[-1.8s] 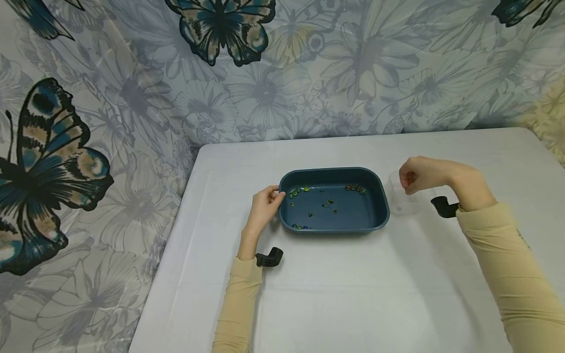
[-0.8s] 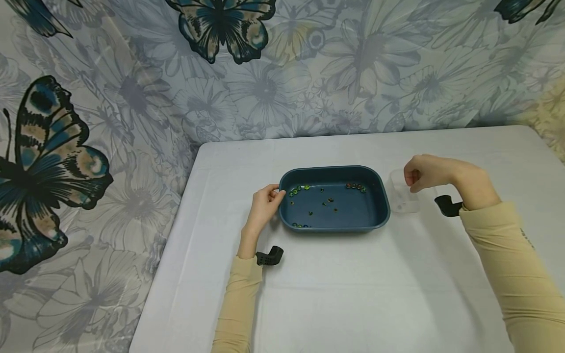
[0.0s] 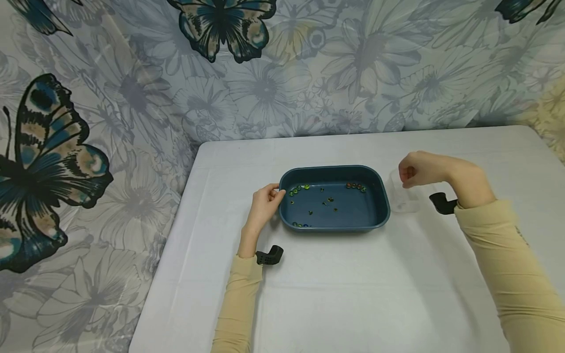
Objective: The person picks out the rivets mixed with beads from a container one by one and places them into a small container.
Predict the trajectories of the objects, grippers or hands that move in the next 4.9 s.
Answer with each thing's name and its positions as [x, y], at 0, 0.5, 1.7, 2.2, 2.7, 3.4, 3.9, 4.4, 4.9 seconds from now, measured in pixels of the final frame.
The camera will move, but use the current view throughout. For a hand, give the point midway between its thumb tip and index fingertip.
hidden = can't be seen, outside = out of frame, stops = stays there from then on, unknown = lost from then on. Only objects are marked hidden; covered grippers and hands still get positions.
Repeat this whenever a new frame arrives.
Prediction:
right hand: [412, 186] [407, 184] [384, 185] [373, 189] [366, 192] [359, 196] [352, 199] [345, 203] [343, 206]

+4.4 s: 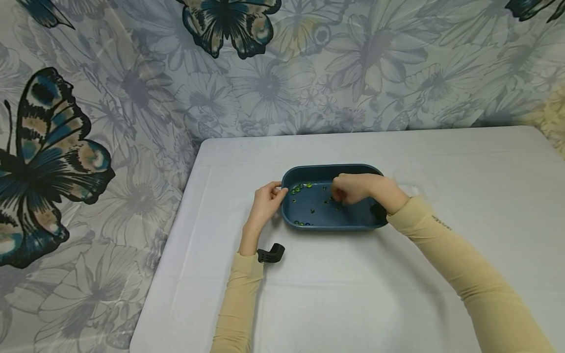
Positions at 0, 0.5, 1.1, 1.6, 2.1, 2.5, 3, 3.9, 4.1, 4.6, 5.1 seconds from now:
small metal rivet: [338, 209] hidden hidden hidden [338, 209] [338, 209] [339, 209] [349, 206] [352, 204] [361, 202] [368, 199]
right hand: [348, 203] [346, 205] [344, 208] [345, 209] [346, 208] [345, 208] [347, 209] [359, 206] [360, 206] [370, 203] [378, 200]

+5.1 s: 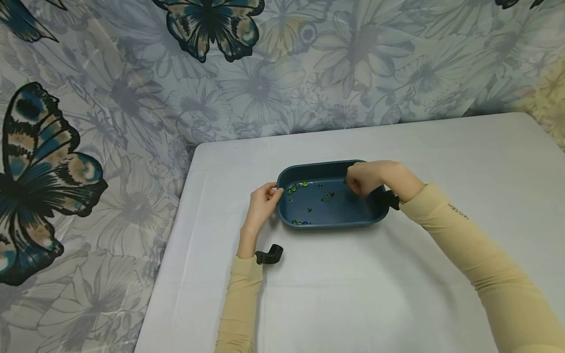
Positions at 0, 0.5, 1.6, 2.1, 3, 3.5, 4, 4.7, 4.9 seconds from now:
small metal rivet: [361, 195] [368, 193] [382, 189] [390, 187] [401, 188] [405, 188] [407, 187] [408, 187] hidden
right hand: [372, 195] [377, 193] [390, 187] [399, 185] [410, 186] [417, 185] stops

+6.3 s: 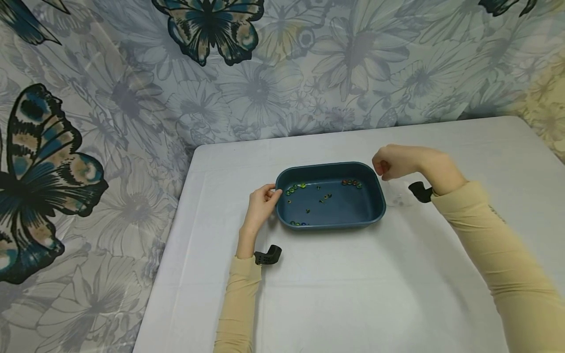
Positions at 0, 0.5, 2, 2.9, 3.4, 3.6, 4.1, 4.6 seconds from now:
right hand: [392, 179] [379, 180] [342, 190] [336, 195] [336, 197] [336, 197] [339, 198] [342, 199]

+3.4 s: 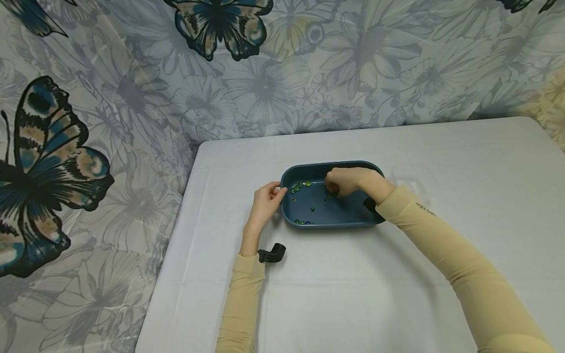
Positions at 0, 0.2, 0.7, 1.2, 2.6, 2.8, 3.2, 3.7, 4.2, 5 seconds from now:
small metal rivet: hidden hidden hidden [340, 199] [348, 201] [350, 200] [354, 198] [359, 194] [365, 191] [373, 191]
right hand: [342, 196] [342, 196] [345, 198] [348, 199] [358, 200] [359, 200] [363, 197] [368, 194] [376, 191] [382, 187]

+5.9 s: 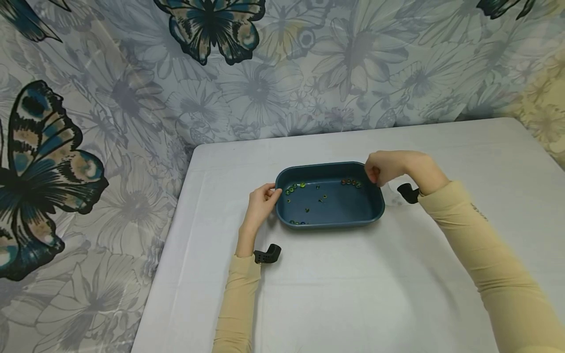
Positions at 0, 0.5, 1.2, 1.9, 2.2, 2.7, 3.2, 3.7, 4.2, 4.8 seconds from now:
small metal rivet: [379, 186] [389, 185] [401, 184] [405, 185] hidden hidden hidden hidden hidden hidden
right hand: [388, 184] [399, 183] [411, 181] [414, 182] [413, 183] [411, 180] [397, 176] [377, 177] [361, 180] [347, 185]

